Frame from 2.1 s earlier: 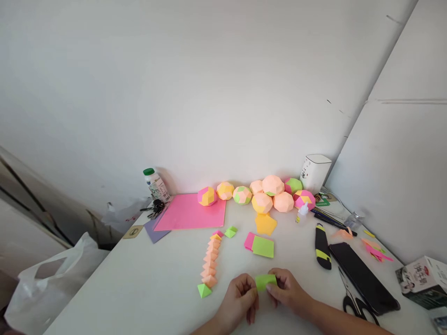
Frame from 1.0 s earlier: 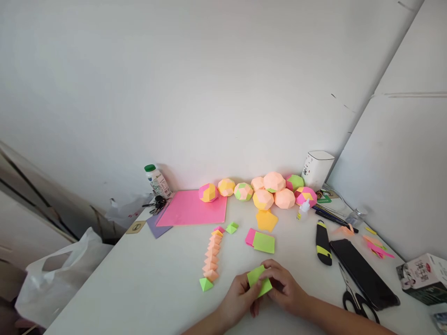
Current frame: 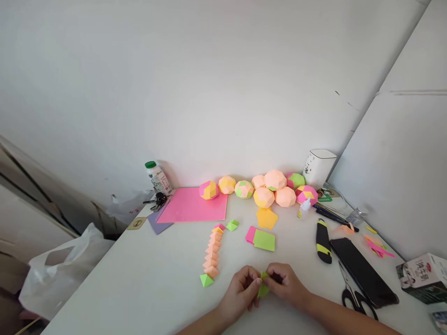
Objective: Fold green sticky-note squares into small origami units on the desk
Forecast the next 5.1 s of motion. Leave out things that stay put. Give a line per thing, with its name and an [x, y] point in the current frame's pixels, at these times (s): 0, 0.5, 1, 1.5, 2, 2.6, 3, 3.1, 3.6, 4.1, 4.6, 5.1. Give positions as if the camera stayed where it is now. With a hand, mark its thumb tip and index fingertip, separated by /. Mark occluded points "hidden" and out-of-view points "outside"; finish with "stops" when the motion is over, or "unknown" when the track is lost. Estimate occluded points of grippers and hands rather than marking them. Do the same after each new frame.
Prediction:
left hand: [260, 275]/[256, 282] [258, 273]/[259, 279] [264, 282]/[260, 277] [259, 277]/[258, 274] [262, 285]/[265, 269] [262, 282]/[268, 278] [262, 282]/[269, 281] [262, 282]/[269, 285] [261, 281]/[266, 279] [261, 280]/[268, 278] [261, 280]/[265, 280] [261, 279]/[263, 283]
right hand: [262, 278]/[273, 285] [263, 279]/[268, 287] [262, 282]/[270, 286] [263, 279]/[268, 287] [265, 277]/[267, 285] [265, 277]/[267, 282] [264, 277]/[265, 275] [264, 277]/[263, 275] [265, 275]/[264, 276] [265, 274]/[265, 277] [264, 275]/[265, 281] [262, 282]/[265, 285]

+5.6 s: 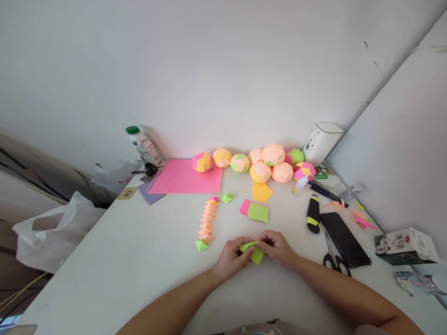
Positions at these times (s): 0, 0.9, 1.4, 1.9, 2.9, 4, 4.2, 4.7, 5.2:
right hand: [256, 243]/[259, 247] [256, 242]/[257, 242] [257, 240]/[255, 240] [257, 240]/[257, 242] [259, 239]/[257, 242] [257, 242]/[256, 243] [257, 242]/[257, 245] [256, 245]/[251, 243] [256, 243]/[251, 244]

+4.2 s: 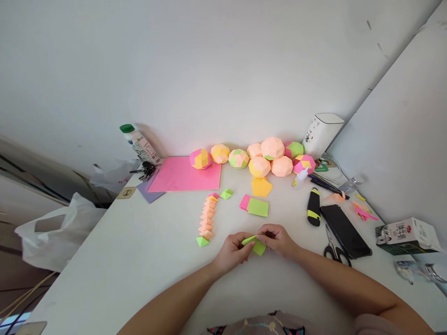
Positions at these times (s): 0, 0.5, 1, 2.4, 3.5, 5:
left hand: [255, 241]/[257, 241] [255, 240]/[255, 240] [254, 238]/[253, 238] [253, 238]/[250, 242] [256, 243]/[251, 247] [246, 234]/[242, 239]
right hand: [258, 236]/[257, 239] [257, 239]/[251, 238] [257, 237]/[252, 239] [256, 240]/[253, 243] [260, 243]/[258, 247] [263, 229]/[267, 233]

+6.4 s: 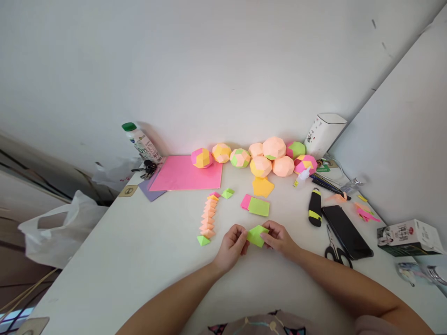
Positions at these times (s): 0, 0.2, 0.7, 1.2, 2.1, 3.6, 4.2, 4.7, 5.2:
green folded sticky note: [257, 235] [257, 235] [256, 237] [259, 237] [254, 240] [253, 240] [254, 243] stops
left hand: [248, 230]/[245, 237] [248, 230]/[247, 238] [248, 231]/[247, 238] [254, 238]/[255, 236] [256, 240]/[252, 238] [254, 238]/[259, 234] [256, 239]/[263, 239] [257, 240]/[254, 251] [257, 241]/[257, 250]

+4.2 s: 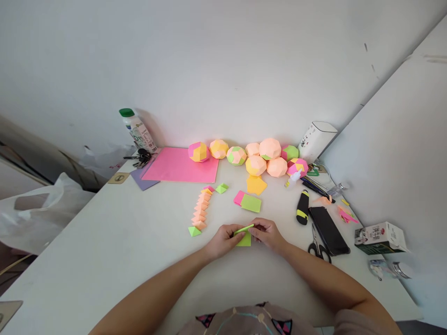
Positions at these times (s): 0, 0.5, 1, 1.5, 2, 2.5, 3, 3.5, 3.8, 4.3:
left hand: [246, 232]/[253, 233] [247, 233]/[243, 244] [247, 234]/[246, 243] [246, 232]/[250, 240] [246, 232]/[247, 243] [246, 233]/[248, 242] [245, 232]/[246, 240] stops

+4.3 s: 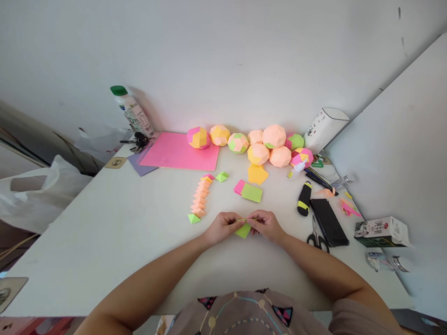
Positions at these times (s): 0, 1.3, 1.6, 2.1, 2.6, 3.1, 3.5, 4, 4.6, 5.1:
left hand: [246, 221]/[246, 227] [240, 217]/[238, 219] [244, 222]/[241, 224] [244, 222]/[242, 225] [242, 219]/[236, 222] [239, 216]/[234, 219] [241, 214]/[237, 217] [241, 217]/[238, 221] [243, 218]/[237, 221] [244, 220]/[242, 224]
right hand: [248, 220]/[248, 222] [248, 218]/[248, 220] [247, 222]/[247, 224] [247, 221]/[248, 223] [254, 216]/[257, 218] [252, 214]/[255, 220] [251, 216]/[254, 219] [248, 221]/[252, 223] stops

